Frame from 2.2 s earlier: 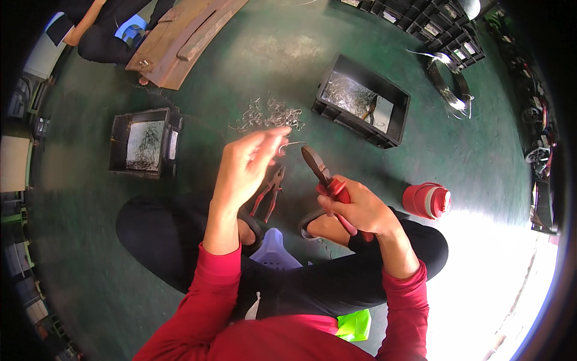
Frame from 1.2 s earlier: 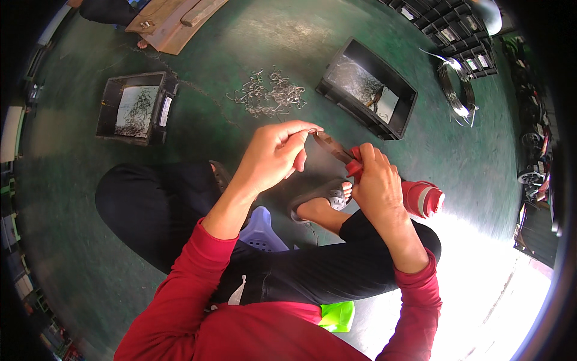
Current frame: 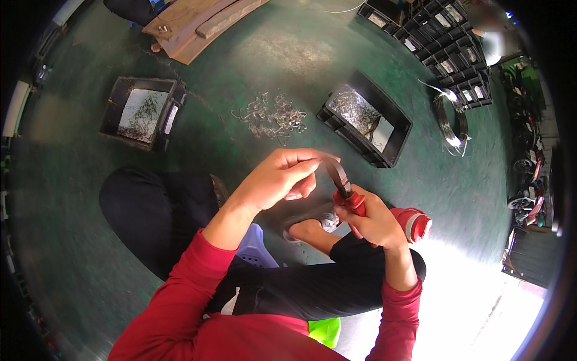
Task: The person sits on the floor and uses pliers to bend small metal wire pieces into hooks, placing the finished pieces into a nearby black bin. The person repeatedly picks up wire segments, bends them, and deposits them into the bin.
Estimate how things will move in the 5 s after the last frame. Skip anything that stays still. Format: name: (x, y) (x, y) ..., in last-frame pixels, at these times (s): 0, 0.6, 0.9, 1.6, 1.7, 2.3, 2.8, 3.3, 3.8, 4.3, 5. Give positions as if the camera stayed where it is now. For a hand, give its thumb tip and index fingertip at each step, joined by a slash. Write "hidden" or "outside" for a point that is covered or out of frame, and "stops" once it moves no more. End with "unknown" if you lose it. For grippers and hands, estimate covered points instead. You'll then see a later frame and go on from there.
red-handled cutting pliers: (347, 197) (354, 191) (354, 192) (355, 189) (353, 184) (330, 194) (323, 198) (338, 190) (345, 189) (351, 182) (348, 191)
small metal wire hook: (322, 159) (328, 165) (329, 166) (328, 164) (327, 158) (302, 131) (309, 139) (313, 148) (318, 152) stops
left hand: (318, 160)/(336, 161) (314, 173)/(322, 174) (315, 174)/(321, 178) (322, 169)/(327, 176) (319, 160)/(328, 169) (300, 134)/(305, 126) (305, 138)/(308, 131) (300, 141)/(309, 134) (312, 155)/(321, 150) (312, 154)/(327, 151) (313, 153)/(329, 150)
right hand: (335, 210)/(338, 201) (342, 197)/(348, 188) (346, 196)/(350, 189) (347, 195)/(351, 179) (347, 185)/(350, 174) (321, 212)/(308, 202) (315, 219)/(302, 208) (332, 203)/(337, 192) (342, 197)/(347, 186) (359, 192)/(359, 176) (339, 207)/(341, 193)

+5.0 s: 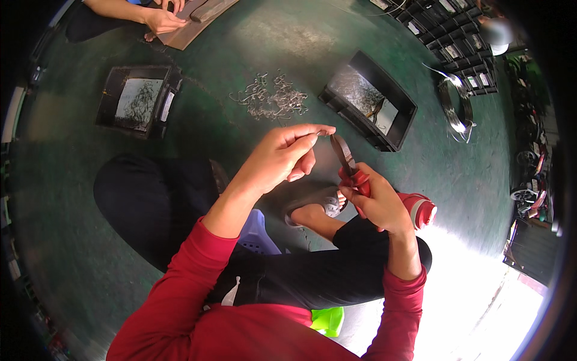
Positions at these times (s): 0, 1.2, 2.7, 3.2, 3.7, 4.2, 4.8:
red-handled cutting pliers: (352, 175) (356, 181) (373, 200) (366, 206) (365, 196) (359, 177) (344, 183)
small metal wire hook: (324, 134) (334, 148) hidden hidden hidden hidden hidden
small metal wire hook: hidden hidden hidden (232, 104) (243, 95) (324, 117) (318, 145)
left hand: (315, 135)/(332, 132) (325, 150)/(342, 150) (374, 99)/(371, 91) (233, 105)/(230, 103) (241, 91)/(238, 93) (318, 114)/(324, 111) (311, 146)/(324, 144)
right hand: (343, 192)/(345, 177) (343, 186)/(348, 180) (380, 211)/(386, 203) (374, 213)/(377, 202) (372, 204)/(375, 193) (355, 192)/(361, 183) (334, 202)/(337, 191)

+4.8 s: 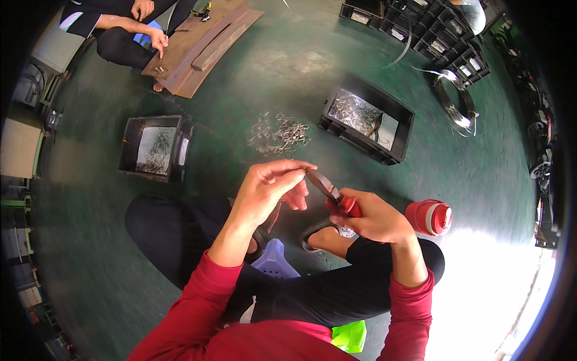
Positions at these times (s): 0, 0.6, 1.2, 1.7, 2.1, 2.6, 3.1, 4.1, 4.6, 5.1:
red-handled cutting pliers: (340, 200) (342, 201) (350, 197) (352, 196) (354, 199) (354, 198) (351, 194) (321, 207) (336, 203) (337, 200)
small metal wire hook: (306, 170) (309, 170) (314, 175) (316, 173) (319, 177) (320, 175) (318, 173) (299, 157) (299, 164) (304, 169)
left hand: (299, 172)/(312, 168) (302, 172)/(317, 167) (303, 179)/(320, 172) (304, 179)/(312, 181) (306, 181)/(322, 175) (310, 184)/(323, 174) (311, 183)/(325, 170) (291, 159)/(290, 154) (276, 148)/(291, 146) (298, 172)/(313, 166)
right hand: (332, 219)/(335, 209) (333, 216)/(334, 205) (340, 204)/(342, 195) (345, 198)/(346, 192) (343, 203)/(346, 196) (344, 198)/(346, 192) (343, 193)/(345, 187) (317, 221)/(303, 223) (324, 215)/(325, 209) (326, 215)/(331, 206)

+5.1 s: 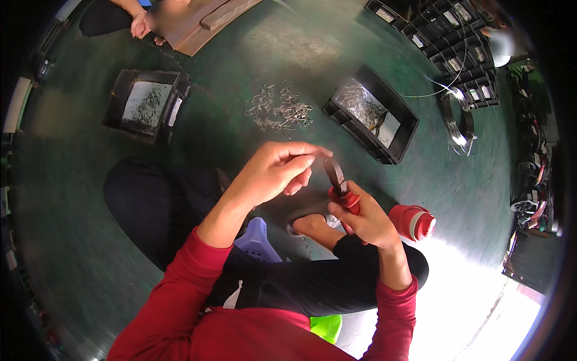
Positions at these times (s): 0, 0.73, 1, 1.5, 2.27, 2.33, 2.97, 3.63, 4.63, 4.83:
red-handled cutting pliers: (342, 193) (348, 200) (347, 199) (348, 201) (350, 202) (350, 202) (373, 211) (367, 219) (362, 200) (365, 196)
small metal wire hook: (319, 156) (326, 166) (325, 167) (325, 171) (326, 174) (326, 173) (332, 144) hidden hidden hidden
small metal wire hook: hidden hidden hidden hidden hidden hidden hidden (242, 118) (306, 110) (299, 114)
left hand: (314, 158)/(328, 155) (316, 166)/(332, 167) (315, 169)/(332, 172) (315, 171)/(329, 172) (315, 175)/(326, 174) (317, 171)/(329, 170) (329, 146)/(326, 149) (241, 117)/(239, 117) (303, 107)/(305, 103) (297, 114)/(298, 112)
right hand: (330, 207)/(334, 198) (332, 209)/(336, 201) (329, 213)/(331, 204) (331, 208)/(338, 202) (331, 205)/(340, 201) (331, 205)/(338, 200) (370, 222)/(382, 213) (374, 225)/(377, 216) (367, 214)/(372, 204) (370, 210)/(373, 201)

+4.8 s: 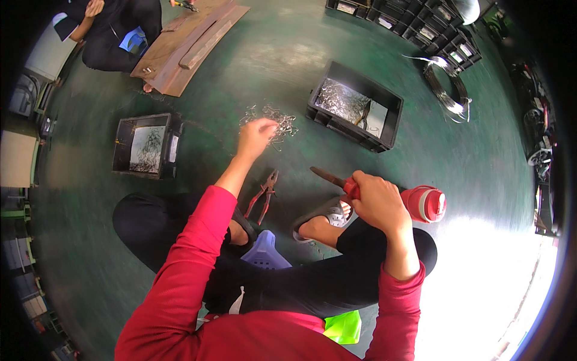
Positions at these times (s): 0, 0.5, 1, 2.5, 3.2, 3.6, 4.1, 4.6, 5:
red-handled cutting pliers: (347, 185) (349, 185) (324, 200) (321, 198) (327, 197) (327, 196) (324, 190) (296, 198) (294, 198)
small metal wire hook: (276, 125) (274, 130) (280, 168) (287, 171) (288, 172) (289, 173) (290, 167) (269, 145) (271, 148)
left hand: (274, 126)/(275, 124) (273, 131)/(273, 130) (273, 169)/(284, 164) (277, 173)/(291, 172) (278, 177)/(290, 168) (280, 179)/(293, 171) (281, 170)/(292, 166) (262, 145)/(276, 137) (265, 152)/(278, 141)
right hand: (355, 198)/(358, 188) (353, 197)/(359, 189) (315, 216)/(319, 207) (306, 212)/(313, 208) (310, 205)/(320, 199) (309, 203)/(320, 197) (309, 201)/(316, 194) (288, 206)/(279, 217) (289, 204)/(277, 220)

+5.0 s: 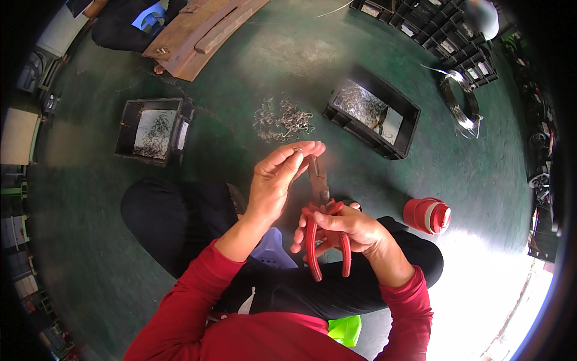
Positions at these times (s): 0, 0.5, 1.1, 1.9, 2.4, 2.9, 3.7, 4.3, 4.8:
red-handled cutting pliers: (322, 205) (324, 206) (341, 200) (345, 199) (345, 197) (345, 191) (356, 217) (349, 227) (381, 173)
small metal wire hook: (303, 151) (305, 155) (313, 169) (317, 173) (315, 174) (318, 166) hidden hidden hidden
small metal wire hook: (292, 154) (292, 154) (292, 154) (292, 154) (292, 154) (292, 154) (291, 161) (290, 164) (333, 145)
left hand: (296, 154)/(311, 144) (299, 156)/(313, 142) (306, 173)/(320, 169) (308, 178)/(322, 172) (309, 178)/(322, 169) (311, 174)/(325, 164) (366, 104)/(358, 97) (287, 160)/(284, 156) (328, 145)/(325, 146)
right hand: (317, 212)/(300, 225) (314, 215)/(303, 224) (330, 211)/(334, 206) (328, 205)/(337, 197) (328, 196)/(339, 189) (331, 192)/(339, 183) (367, 221)/(369, 211) (362, 231)/(363, 219) (364, 179)/(371, 177)

